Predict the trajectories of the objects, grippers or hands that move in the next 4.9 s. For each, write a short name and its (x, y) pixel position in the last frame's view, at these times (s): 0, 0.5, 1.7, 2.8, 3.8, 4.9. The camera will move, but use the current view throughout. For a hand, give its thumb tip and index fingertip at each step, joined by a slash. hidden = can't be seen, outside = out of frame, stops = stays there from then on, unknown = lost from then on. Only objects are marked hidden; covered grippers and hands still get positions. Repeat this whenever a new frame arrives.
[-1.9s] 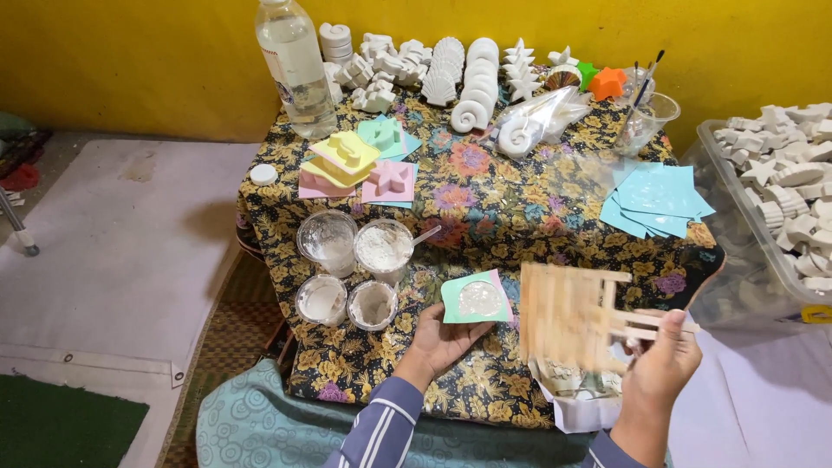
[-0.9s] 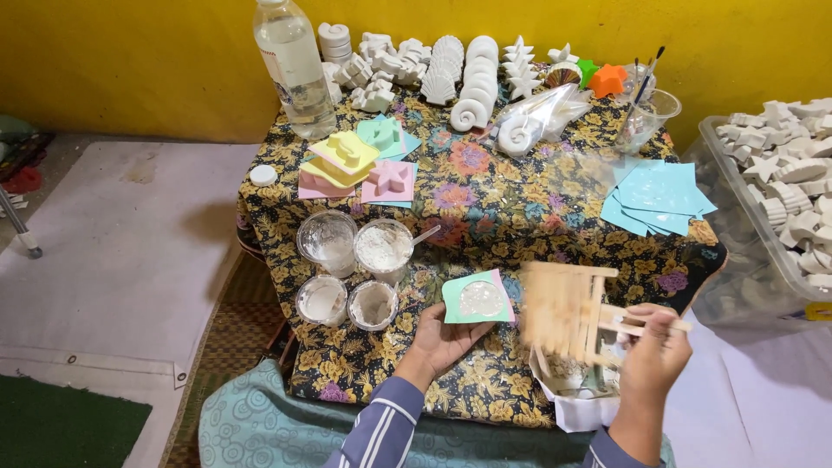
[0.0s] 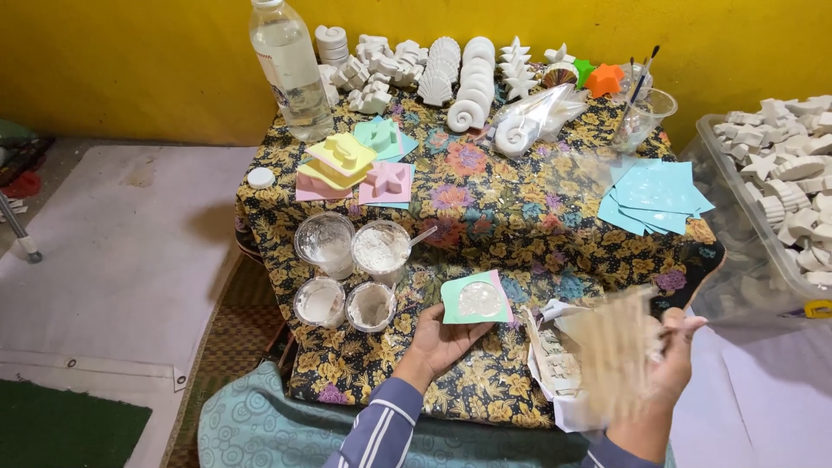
wooden popsicle-stick hand fan: (616, 356) (601, 347) (628, 386) (563, 321) (566, 330) (573, 341)
right hand: (700, 320)/(674, 332) (701, 327)/(664, 344) (704, 329)/(672, 345) (668, 317)/(630, 327) (689, 325)/(652, 327) (693, 330)/(652, 330)

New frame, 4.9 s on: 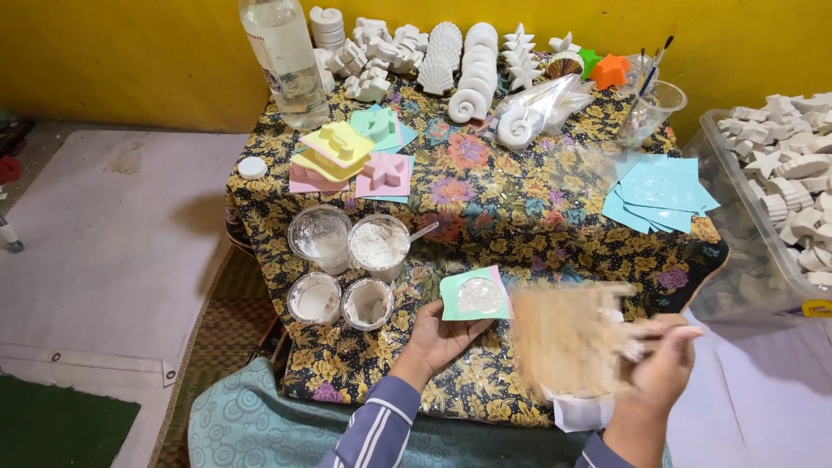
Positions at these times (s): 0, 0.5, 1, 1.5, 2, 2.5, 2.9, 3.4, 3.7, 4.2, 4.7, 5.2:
wooden popsicle-stick hand fan: (573, 338) (571, 337) (565, 342) (565, 335) (564, 330) (570, 341) (607, 372) (603, 370) (559, 332) (565, 329) (561, 324) (561, 317)

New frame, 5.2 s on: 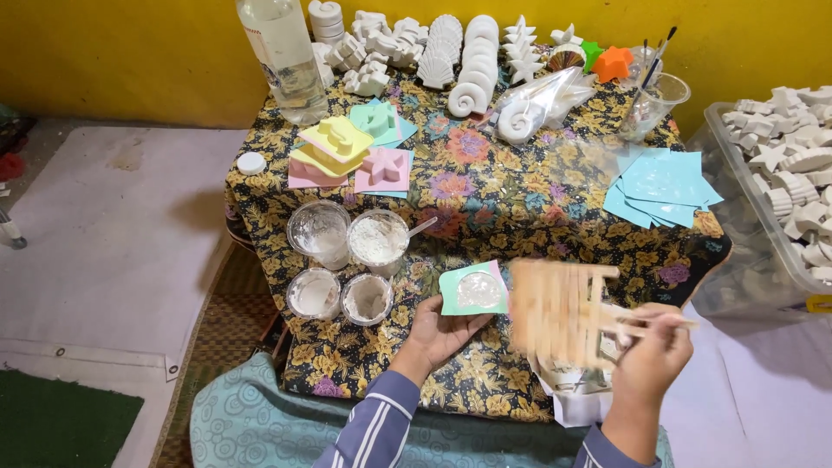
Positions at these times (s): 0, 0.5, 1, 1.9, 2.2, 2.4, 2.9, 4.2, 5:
wooden popsicle-stick hand fan: (562, 312) (574, 323) (598, 350) (580, 332) (615, 368) (602, 361) (591, 347) (558, 319) (561, 310)
right hand: (688, 317)/(651, 321) (701, 318)/(660, 330) (693, 317)/(660, 330) (695, 316)/(654, 321) (692, 317)/(653, 324) (701, 323)/(654, 330) (696, 323)/(656, 326) (672, 317)/(637, 328) (667, 314)/(633, 323)

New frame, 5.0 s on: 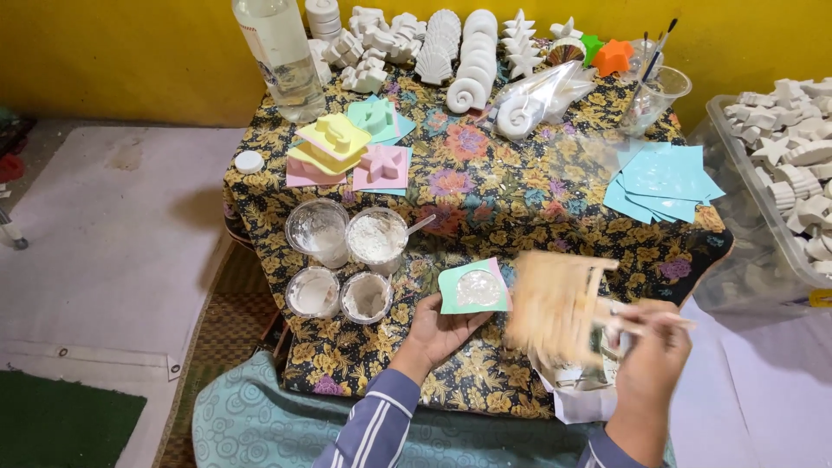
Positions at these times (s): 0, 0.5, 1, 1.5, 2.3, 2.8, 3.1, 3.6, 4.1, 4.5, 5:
wooden popsicle-stick hand fan: (560, 307) (573, 297) (566, 306) (559, 313) (573, 330) (602, 360) (576, 323) (603, 355) (640, 389) (583, 299) (564, 310)
right hand: (668, 311)/(633, 320) (684, 310)/(641, 318) (695, 315)/(655, 320) (684, 316)/(644, 326) (686, 315)/(651, 321) (698, 322)/(662, 333) (693, 318)/(646, 299) (702, 323)/(669, 338) (713, 330)/(658, 309) (692, 315)/(650, 321) (697, 327)/(653, 334)

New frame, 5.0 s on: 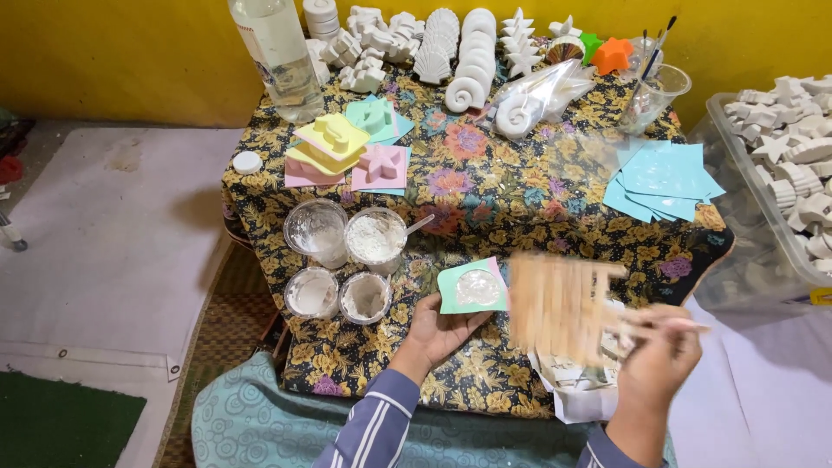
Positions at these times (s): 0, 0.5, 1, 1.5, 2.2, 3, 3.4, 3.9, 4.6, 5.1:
wooden popsicle-stick hand fan: (564, 308) (597, 348) (635, 388) (611, 378) (575, 303) (575, 303) (625, 382) (602, 350) (587, 299) (569, 300)
right hand: (698, 324)/(654, 332) (703, 320)/(666, 329) (706, 327)/(664, 335) (704, 331)/(662, 339) (681, 313)/(645, 324) (684, 318)/(642, 324) (717, 334)/(669, 340) (716, 328)/(670, 327) (687, 323)/(645, 323) (671, 324)/(634, 326)

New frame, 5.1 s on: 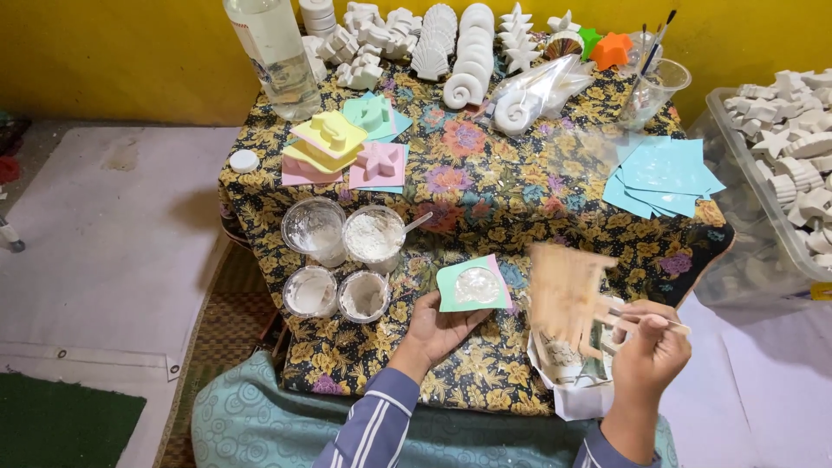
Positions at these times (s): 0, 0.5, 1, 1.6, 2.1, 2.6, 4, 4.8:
wooden popsicle-stick hand fan: (569, 298) (572, 298) (566, 311) (571, 307) (569, 310) (568, 327) (567, 310) (564, 313)
right hand: (672, 321)/(635, 323) (670, 311)/(637, 319) (704, 327)/(660, 338) (683, 321)/(643, 328) (702, 320)/(651, 329) (696, 322)/(656, 334) (680, 317)/(647, 326) (682, 316)/(640, 324)

